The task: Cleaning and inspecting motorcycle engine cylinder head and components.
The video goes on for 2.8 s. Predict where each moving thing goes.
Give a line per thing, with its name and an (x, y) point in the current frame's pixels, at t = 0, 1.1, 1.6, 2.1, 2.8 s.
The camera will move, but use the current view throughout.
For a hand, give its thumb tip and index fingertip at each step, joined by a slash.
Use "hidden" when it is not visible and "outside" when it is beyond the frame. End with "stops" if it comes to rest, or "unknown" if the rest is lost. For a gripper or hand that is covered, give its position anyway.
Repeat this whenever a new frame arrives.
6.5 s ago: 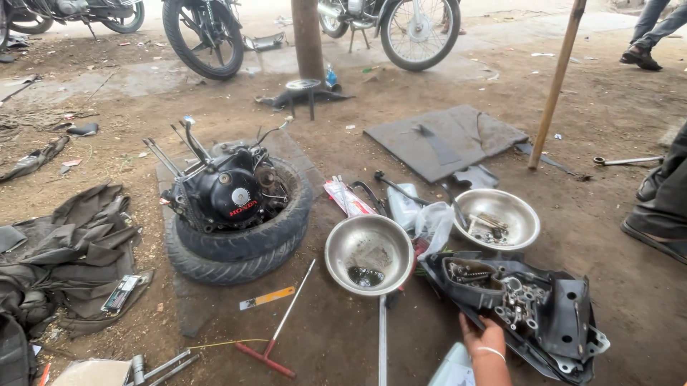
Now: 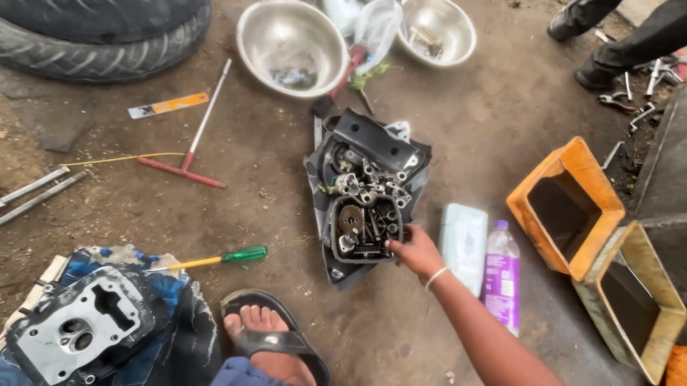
black plastic tray of engine parts: (367, 193) (380, 204) (371, 216) (402, 179) (462, 147)
right hand: (387, 242)/(397, 228) (422, 230)/(402, 227) (407, 242)/(397, 241) (428, 219)/(418, 215) (466, 187)/(462, 177)

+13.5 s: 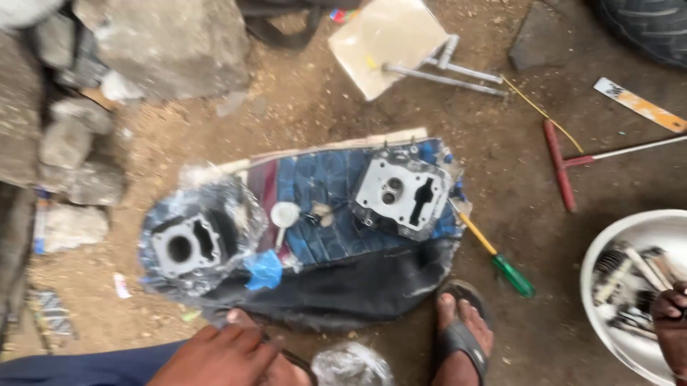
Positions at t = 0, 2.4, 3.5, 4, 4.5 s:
steel bowl with bolts and springs: (647, 295) outside stops
left hand: (263, 371)/(269, 344) (419, 367)/(424, 334) unknown
right hand: (682, 284)/(669, 284) (616, 301)/(624, 288) (668, 304)/(659, 291) (665, 275)/(658, 264) outside

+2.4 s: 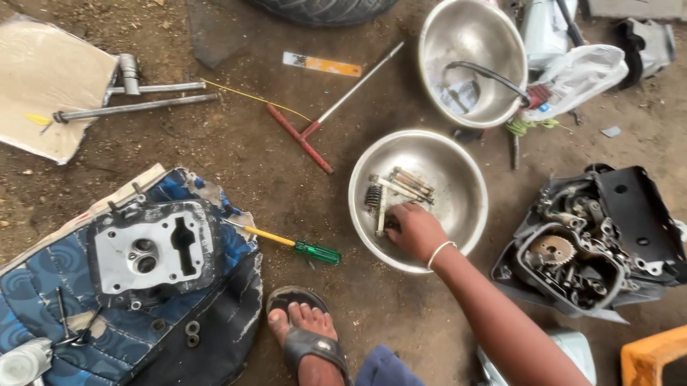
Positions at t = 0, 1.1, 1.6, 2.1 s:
right hand: (389, 233)/(391, 219) (415, 214)/(408, 208) (406, 194)/(400, 187) (476, 206)/(473, 202)

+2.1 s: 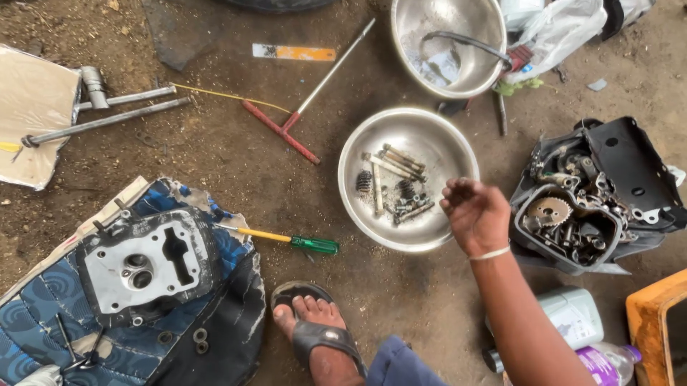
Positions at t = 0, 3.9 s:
right hand: (468, 189)/(465, 186) (428, 186)/(436, 155)

